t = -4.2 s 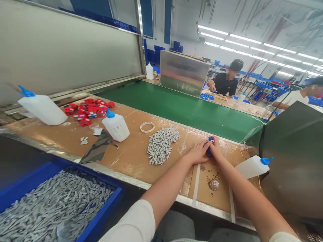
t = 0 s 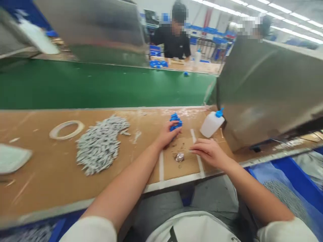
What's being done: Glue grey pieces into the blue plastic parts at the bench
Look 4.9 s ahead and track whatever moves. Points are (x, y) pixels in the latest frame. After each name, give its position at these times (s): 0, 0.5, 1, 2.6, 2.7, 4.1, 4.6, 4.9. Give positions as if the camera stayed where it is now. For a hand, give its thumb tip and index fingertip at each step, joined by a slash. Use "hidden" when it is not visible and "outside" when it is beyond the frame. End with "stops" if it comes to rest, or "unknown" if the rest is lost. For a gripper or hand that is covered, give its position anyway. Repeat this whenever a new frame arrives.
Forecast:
blue plastic part: hidden (180, 126) (179, 127) (169, 142) (169, 142) (181, 119) stops
small grey piece: (191, 151) (179, 153) (185, 125) (176, 140) (175, 139) hidden (189, 123) (189, 123)
small grey piece: hidden hidden hidden hidden hidden hidden (225, 145) (252, 137)
left hand: (181, 128)/(178, 124) (181, 129)/(181, 126) (180, 130)/(181, 127) (164, 120)/(166, 120) (165, 121)/(166, 120) unknown
right hand: (190, 151)/(187, 150) (184, 154)/(181, 155) (187, 125)/(187, 127) (175, 140)/(179, 144) (175, 140)/(179, 144) (157, 133)/(159, 131) (232, 144)/(223, 141) (264, 140)/(249, 139)

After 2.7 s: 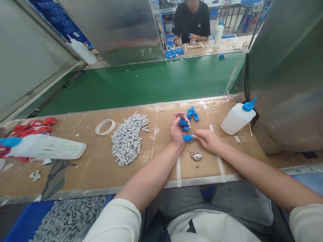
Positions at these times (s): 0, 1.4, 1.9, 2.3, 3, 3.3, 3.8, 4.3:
blue plastic part: (188, 138) (201, 113) stops
small grey piece: (195, 136) hidden (210, 119) stops
small grey piece: hidden hidden (262, 152) (317, 145) (233, 165) (198, 156) (197, 155) (203, 119)
right hand: (195, 137)/(199, 142) (174, 133)/(176, 130) (275, 153)/(258, 144) outside/(307, 146) (243, 170)/(237, 168) (204, 158)/(202, 158) (202, 154)/(202, 155) (205, 119)/(204, 119)

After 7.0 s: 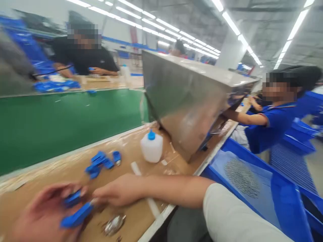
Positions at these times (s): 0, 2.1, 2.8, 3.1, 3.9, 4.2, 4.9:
blue plastic part: hidden hidden hidden (102, 175) (117, 172) (120, 173) (104, 192)
small grey piece: (94, 202) hidden hidden (139, 166) stops
small grey piece: hidden hidden (0, 241) (131, 198) (120, 208) (118, 177) (118, 186)
right hand: (101, 204)/(107, 202) (13, 173)/(34, 169) outside/(1, 240) (124, 206)/(131, 198) (117, 210)/(124, 207) (119, 178)/(124, 177) (117, 188)/(127, 190)

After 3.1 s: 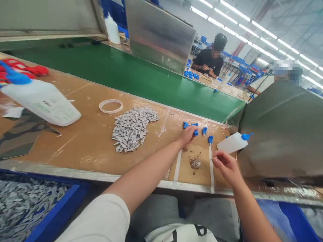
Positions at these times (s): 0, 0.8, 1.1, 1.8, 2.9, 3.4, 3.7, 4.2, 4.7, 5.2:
blue plastic part: (195, 133) (201, 138) (200, 139) (195, 142) (194, 146) (209, 138) stops
blue plastic part: hidden hidden hidden hidden hidden hidden hidden hidden (190, 119) (195, 126)
small grey piece: (214, 158) (203, 157) (207, 141) (201, 145) (198, 148) hidden hidden hidden hidden hidden
small grey piece: hidden hidden hidden hidden hidden hidden hidden hidden (184, 126) (199, 164)
left hand: (199, 126)/(197, 132) (204, 132)/(200, 139) (203, 134)/(199, 140) (201, 129)/(205, 132) (200, 130)/(205, 135) (199, 137)/(200, 127) unknown
right hand: (212, 158)/(211, 158) (205, 157)/(202, 159) (210, 142)/(207, 143) (201, 146)/(201, 152) (198, 149)/(198, 154) (205, 140)/(209, 150) (162, 124)/(161, 122) (149, 120)/(150, 119) (182, 128)/(184, 129) (202, 164)/(200, 166)

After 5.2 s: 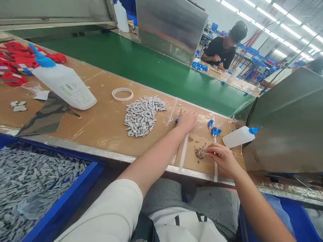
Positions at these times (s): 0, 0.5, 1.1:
blue plastic part: (201, 117) (206, 124) (208, 127)
small grey piece: (204, 153) (218, 132) (212, 128)
left hand: (194, 118)/(197, 117) (208, 121)/(205, 124) (212, 126)/(206, 126)
right hand: (206, 153)/(205, 155) (222, 129)/(220, 131) (215, 127)/(213, 130)

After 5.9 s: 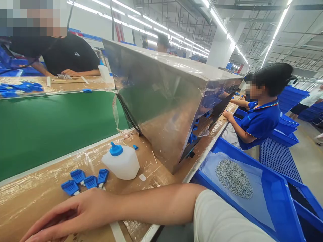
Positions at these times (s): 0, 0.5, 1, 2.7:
small grey piece: hidden hidden outside (41, 222)

